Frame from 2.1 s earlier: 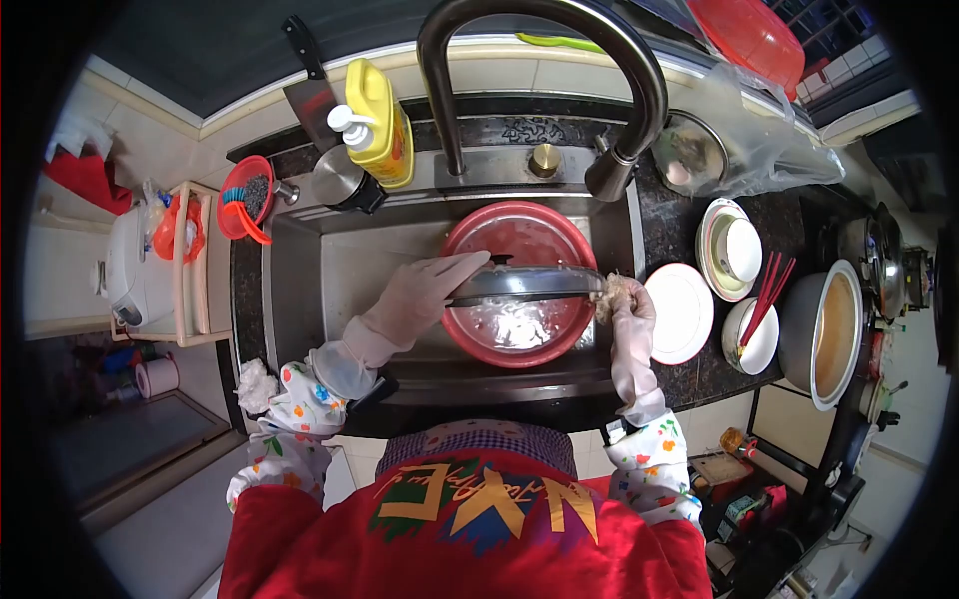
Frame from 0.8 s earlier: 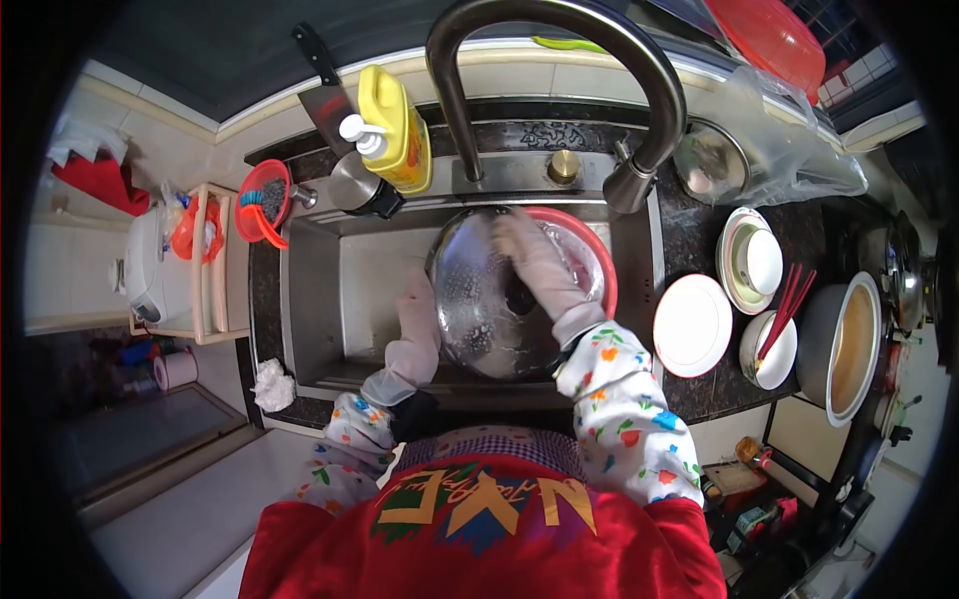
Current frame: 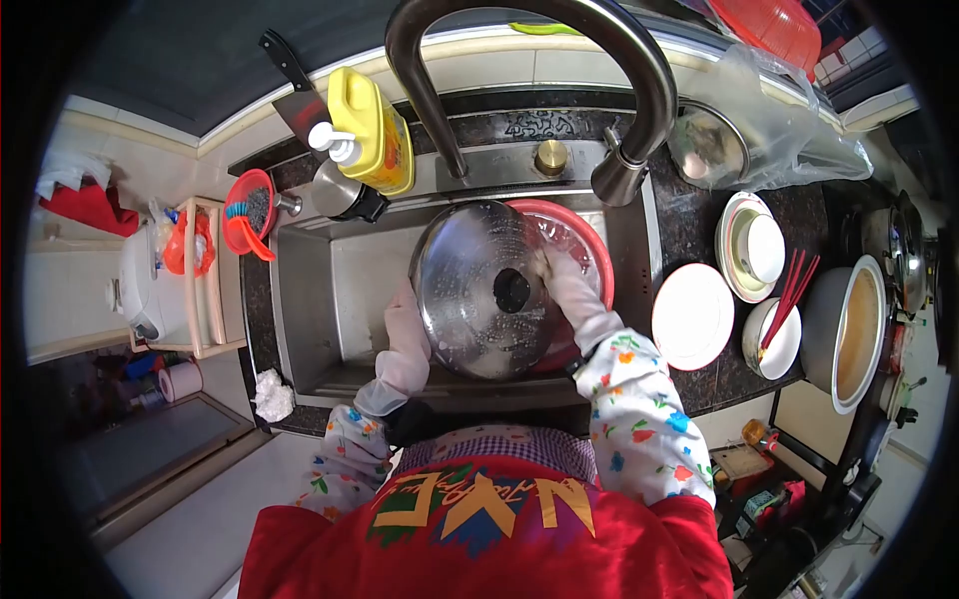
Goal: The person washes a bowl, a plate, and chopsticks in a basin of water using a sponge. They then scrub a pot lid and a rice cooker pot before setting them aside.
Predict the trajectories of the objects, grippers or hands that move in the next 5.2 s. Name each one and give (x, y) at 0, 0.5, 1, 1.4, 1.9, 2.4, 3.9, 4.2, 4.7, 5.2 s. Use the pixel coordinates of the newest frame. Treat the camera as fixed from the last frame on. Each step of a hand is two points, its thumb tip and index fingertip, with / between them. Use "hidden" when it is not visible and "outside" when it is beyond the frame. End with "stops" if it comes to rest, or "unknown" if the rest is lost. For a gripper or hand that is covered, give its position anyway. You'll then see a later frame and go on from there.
round pot lid with black knob: (494, 289) (498, 292) (492, 291) (491, 285) (517, 261) (539, 271) (539, 277) (521, 292) stops
beige scrubbing sponge: (539, 265) (517, 287) (543, 316) (467, 280) (484, 318) (477, 307) (497, 277) (563, 237) (559, 229) (563, 242)
left hand: (401, 277)/(426, 281) (398, 282)/(422, 287) (409, 276)/(431, 276) (444, 271)/(470, 282) (470, 310)/(466, 319) (470, 292)/(474, 300) (486, 265)/(488, 285) (453, 261)/(461, 288) (447, 264)/(459, 289) (450, 271)/(457, 295)
right hand: (540, 260)/(535, 260) (520, 285)/(518, 271) (545, 321)/(546, 300) (487, 300)/(461, 265) (517, 317)/(479, 285) (493, 315)/(484, 294) (513, 281)/(513, 267) (569, 236)/(565, 227) (569, 236)/(562, 224) (561, 253)/(551, 240)

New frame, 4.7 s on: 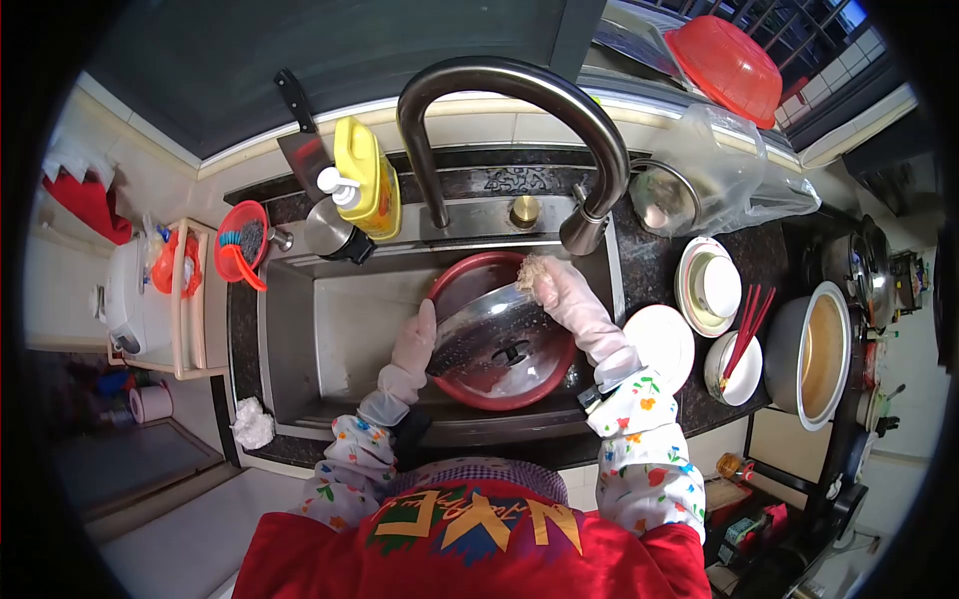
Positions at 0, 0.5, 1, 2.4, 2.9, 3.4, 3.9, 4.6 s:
round pot lid with black knob: (491, 329) (492, 332) (494, 332) (488, 323) (478, 330) (505, 360) (489, 351) (495, 338)
beige scrubbing sponge: (530, 276) (534, 287) (523, 272) (456, 369) (512, 305) (589, 378) (567, 414) (574, 400)
left hand: (430, 305)/(439, 328) (432, 312)/(437, 335) (427, 303)/(439, 322) (432, 287)/(447, 321) (442, 295)/(451, 313) (522, 414)/(505, 403) (483, 419)/(471, 408) (427, 359)/(425, 364)
right hand: (539, 282)/(533, 271) (532, 296)/(524, 285) (534, 275)/(527, 264) (463, 372)/(468, 354) (522, 305)/(515, 294) (602, 341)/(584, 352) (555, 388)/(558, 393) (562, 374)/(570, 381)

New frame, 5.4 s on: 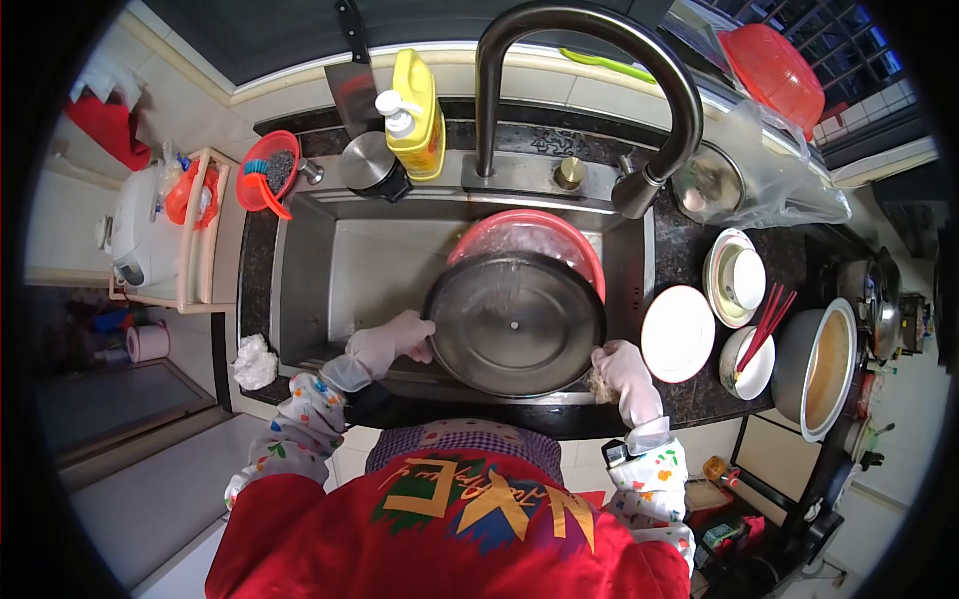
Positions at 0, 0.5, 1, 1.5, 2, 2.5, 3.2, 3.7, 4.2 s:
round pot lid with black knob: (514, 323) (489, 278) (521, 273) (510, 303) (430, 272) (347, 291) (376, 282) stops
beige scrubbing sponge: (602, 382) (589, 363) (583, 373) (587, 376) (580, 377) (573, 384) (655, 372) (786, 408) (827, 383)
left hand: (433, 329)/(433, 335) (437, 302)/(432, 289) (446, 272)/(438, 269) (437, 308)/(433, 322) (364, 288)/(362, 273) (284, 295)/(289, 281) (323, 319)/(319, 320) (320, 288)/(315, 278) (354, 308)/(340, 293)
right hand: (597, 349)/(607, 353) (585, 339)/(594, 343) (580, 353)/(581, 364) (580, 353)/(585, 359) (574, 358)/(576, 364) (567, 364)/(569, 367) (682, 347)/(654, 337) (788, 400)/(791, 386) (847, 409)/(836, 394)

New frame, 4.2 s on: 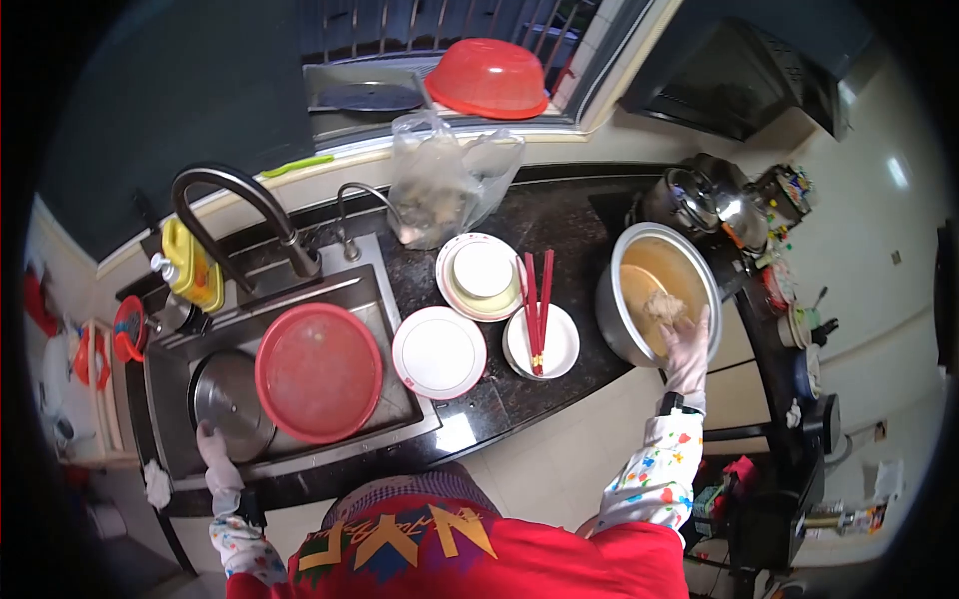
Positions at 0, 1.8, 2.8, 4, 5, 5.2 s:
beige scrubbing sponge: (661, 307) (602, 387) (219, 475) (201, 418) (251, 378) (260, 371)
metal rice cooker pot: (659, 297) (667, 345) (248, 393) (224, 390) (227, 377) (227, 374)
left hand: (215, 429)/(203, 420) (425, 442)/(434, 387) (159, 470)/(158, 461) (186, 426)/(186, 434) (184, 423)/(184, 431) (182, 417)/(179, 425)
right hand: (703, 313)/(684, 309) (638, 518)/(652, 485) (307, 429)/(301, 420) (318, 361)/(306, 375) (223, 450)/(217, 450) (251, 419)/(244, 422)

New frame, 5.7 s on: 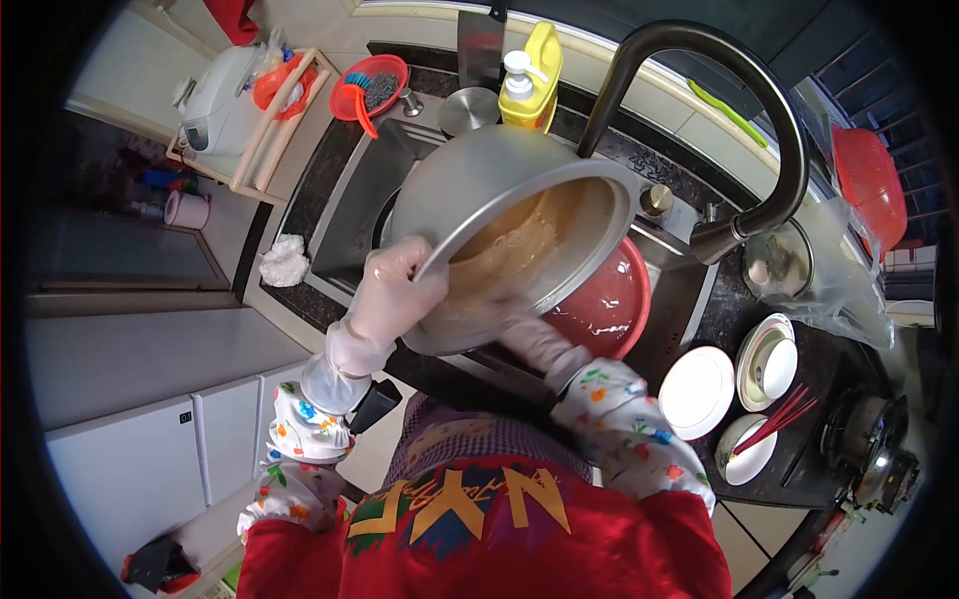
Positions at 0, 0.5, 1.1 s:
beige scrubbing sponge: (468, 311) (556, 240) (530, 315)
metal rice cooker pot: (514, 240) (525, 230) (562, 255)
left hand: (436, 267)/(424, 279) (453, 280)/(444, 278) (494, 261)/(487, 263)
right hand: (469, 312)/(462, 301) (544, 251)/(544, 229) (533, 338)/(518, 317)

